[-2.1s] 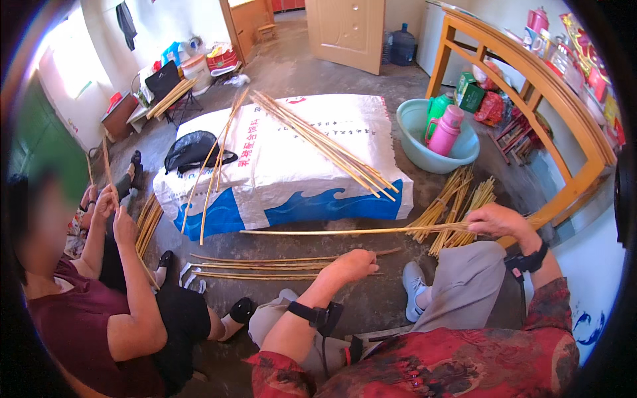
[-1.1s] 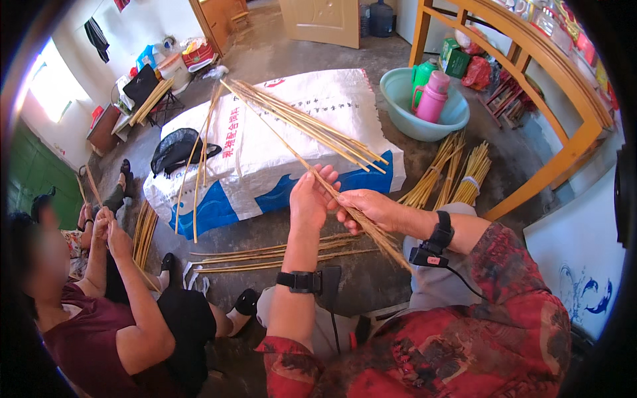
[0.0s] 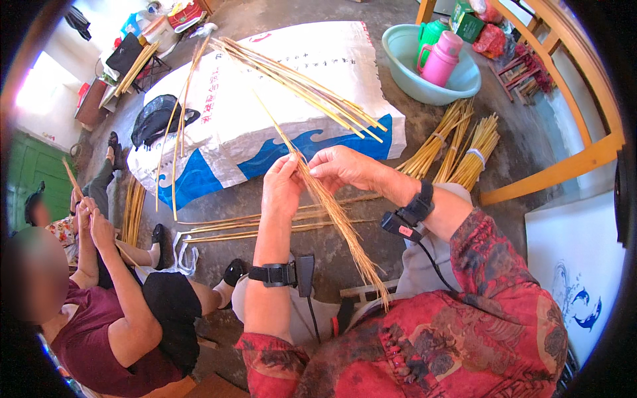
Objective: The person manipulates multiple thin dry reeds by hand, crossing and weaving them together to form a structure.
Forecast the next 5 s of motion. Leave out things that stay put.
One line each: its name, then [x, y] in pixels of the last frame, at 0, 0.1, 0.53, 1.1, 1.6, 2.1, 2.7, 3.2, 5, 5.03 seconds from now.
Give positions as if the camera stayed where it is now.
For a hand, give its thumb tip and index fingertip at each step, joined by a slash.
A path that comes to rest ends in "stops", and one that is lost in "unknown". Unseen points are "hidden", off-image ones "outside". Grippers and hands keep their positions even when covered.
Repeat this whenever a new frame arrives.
dry reed stalk with tasseled head: [304, 169] [303, 168] [308, 170] [308, 175] [308, 173] [315, 173] stops
left hand: [293, 155]/[297, 156] [294, 157]/[297, 158] [304, 171]/[307, 166] [301, 174]/[304, 168] [302, 175]/[303, 168] [311, 173]/[313, 168] [306, 173]/[310, 167] [312, 174]/[313, 168] stops
right hand: [312, 170]/[309, 174] [313, 171]/[310, 175] [317, 163]/[316, 169] [317, 163]/[313, 165] [322, 164]/[319, 161] [316, 172]/[314, 166] [320, 165]/[314, 160] [315, 169]/[310, 165] [316, 165]/[312, 157] [316, 165]/[311, 157]

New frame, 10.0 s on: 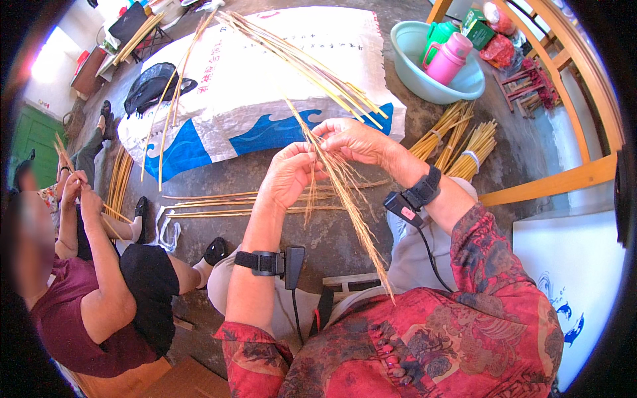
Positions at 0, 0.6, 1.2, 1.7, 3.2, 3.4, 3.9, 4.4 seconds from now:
left hand: [312, 153]/[313, 150] [311, 147]/[313, 149] [310, 148]/[314, 149] [312, 150]/[312, 152] [310, 154]/[311, 152] [323, 165]/[319, 165] stops

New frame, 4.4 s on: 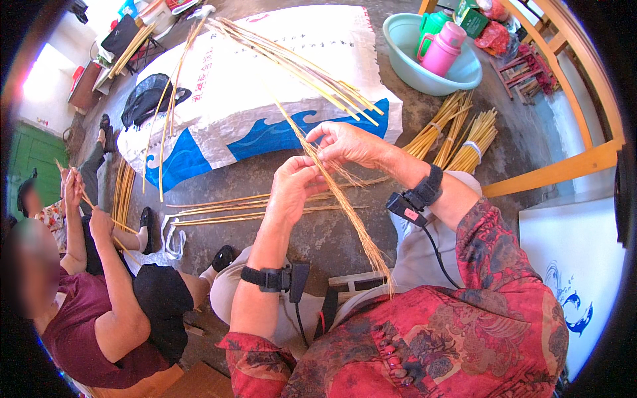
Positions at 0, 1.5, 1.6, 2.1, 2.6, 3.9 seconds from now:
left hand: [315, 165]/[315, 165] [314, 161]/[316, 162] [313, 161]/[316, 161] [314, 160]/[314, 161] [317, 163]/[319, 167] [313, 152]/[316, 155]
right hand: [320, 158]/[309, 142] [317, 152]/[309, 140] [315, 154]/[308, 141] [321, 157]/[309, 143] [323, 158]/[311, 143] [341, 160]/[335, 159]

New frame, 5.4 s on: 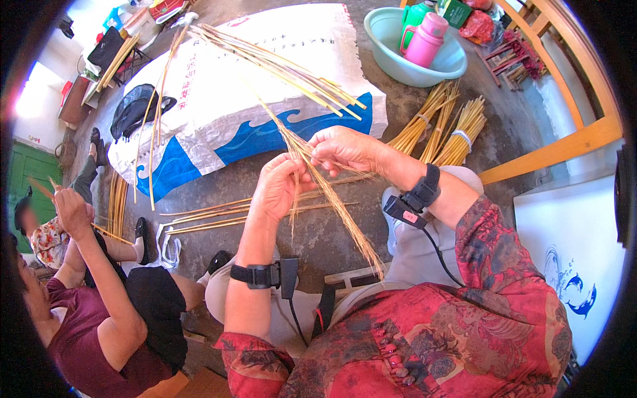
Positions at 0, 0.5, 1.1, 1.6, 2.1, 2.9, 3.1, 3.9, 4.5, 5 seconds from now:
right hand: [312, 155]/[309, 159] [307, 156]/[313, 160] [309, 159]/[310, 164] [310, 168]/[311, 169] [316, 153]/[316, 156] [314, 156]/[316, 162] [315, 155]/[320, 162] [346, 156]/[350, 167] [313, 166]/[316, 171] [322, 160]/[326, 168]

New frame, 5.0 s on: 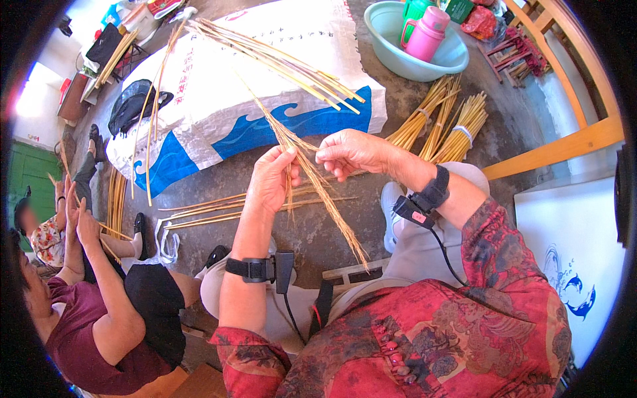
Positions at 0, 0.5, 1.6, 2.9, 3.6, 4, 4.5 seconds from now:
left hand: [293, 148]/[294, 153] [301, 149]/[302, 153] [297, 154]/[302, 152] [309, 166]/[310, 160] stops
right hand: [318, 155]/[322, 163] [308, 154]/[306, 154] [310, 156]/[304, 152] [312, 163]/[305, 155] stops

